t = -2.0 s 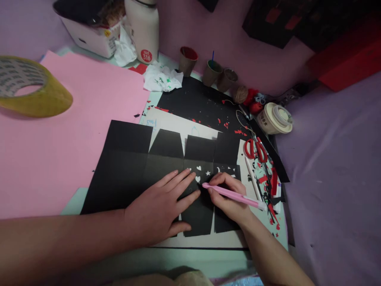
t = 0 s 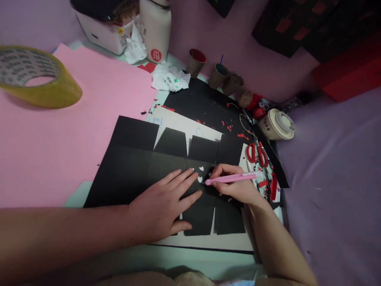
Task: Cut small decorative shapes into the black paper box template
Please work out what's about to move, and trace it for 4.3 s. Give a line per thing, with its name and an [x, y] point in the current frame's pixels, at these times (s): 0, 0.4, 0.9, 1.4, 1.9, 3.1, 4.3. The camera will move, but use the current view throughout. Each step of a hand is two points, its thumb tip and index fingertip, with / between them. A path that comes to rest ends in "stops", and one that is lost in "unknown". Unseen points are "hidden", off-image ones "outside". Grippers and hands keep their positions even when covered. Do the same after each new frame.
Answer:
pink pen-style craft knife: [232, 178] [234, 177] [232, 179] [232, 178] [235, 178] [236, 178] [232, 196]
right hand: [211, 183]/[212, 183] [212, 181]/[213, 182] [211, 182]/[212, 182] [211, 182]/[212, 182] [212, 182]/[213, 181] [213, 182]/[214, 181] [217, 187]/[214, 182]

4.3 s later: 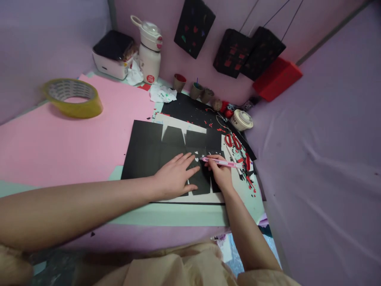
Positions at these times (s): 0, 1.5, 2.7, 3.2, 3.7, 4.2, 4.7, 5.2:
pink pen-style craft knife: [219, 162] [218, 164] [218, 166] [218, 167] [218, 166] [218, 166] [217, 155] [244, 155]
right hand: [209, 158]/[207, 158] [208, 160]/[205, 160] [207, 161]/[205, 162] [207, 161]/[205, 162] [207, 161]/[205, 162] [207, 161]/[206, 162] [217, 151]/[213, 149] [237, 145]/[234, 140]

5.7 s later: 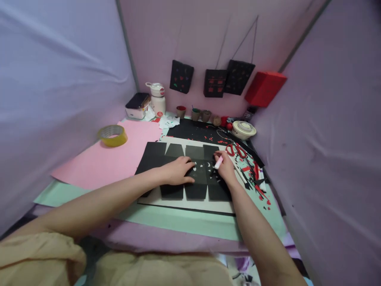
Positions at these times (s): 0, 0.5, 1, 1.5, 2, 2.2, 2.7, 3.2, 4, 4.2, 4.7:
pink pen-style craft knife: [218, 163] [219, 160] [221, 159] [243, 157] [244, 156] [244, 156] [246, 157] [247, 157] [244, 156] [242, 156] [238, 156]
left hand: [195, 180]/[196, 164] [219, 195]/[217, 194] [160, 162]/[149, 150] [144, 157]/[131, 142] [142, 158]/[128, 143] [141, 157]/[127, 143] [138, 156]/[130, 145] [135, 154]/[132, 147] [134, 151]/[135, 148] [136, 152]/[135, 148] [137, 155]/[134, 149]
right hand: [216, 155]/[215, 153] [219, 154]/[216, 152] [217, 155]/[222, 154] [234, 148]/[237, 147] [234, 149]/[238, 146] [234, 149]/[238, 146] [237, 148]/[239, 145] [237, 149]/[239, 146] [234, 148]/[236, 146] stops

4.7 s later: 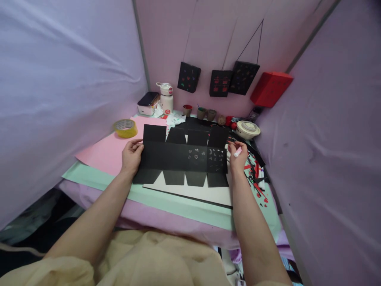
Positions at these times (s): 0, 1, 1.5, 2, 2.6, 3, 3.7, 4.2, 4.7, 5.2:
pink pen-style craft knife: [238, 152] [226, 154] [223, 154] [216, 160] [216, 161] stops
black paper box template: [183, 156] [183, 160] [180, 165] stops
left hand: [145, 145]/[142, 140] [204, 152]/[209, 142] [200, 168]/[205, 151] stops
right hand: [232, 144]/[236, 144] [212, 152]/[210, 153] [209, 150]/[209, 153] [205, 155]/[207, 157] [204, 157]/[205, 159] stops

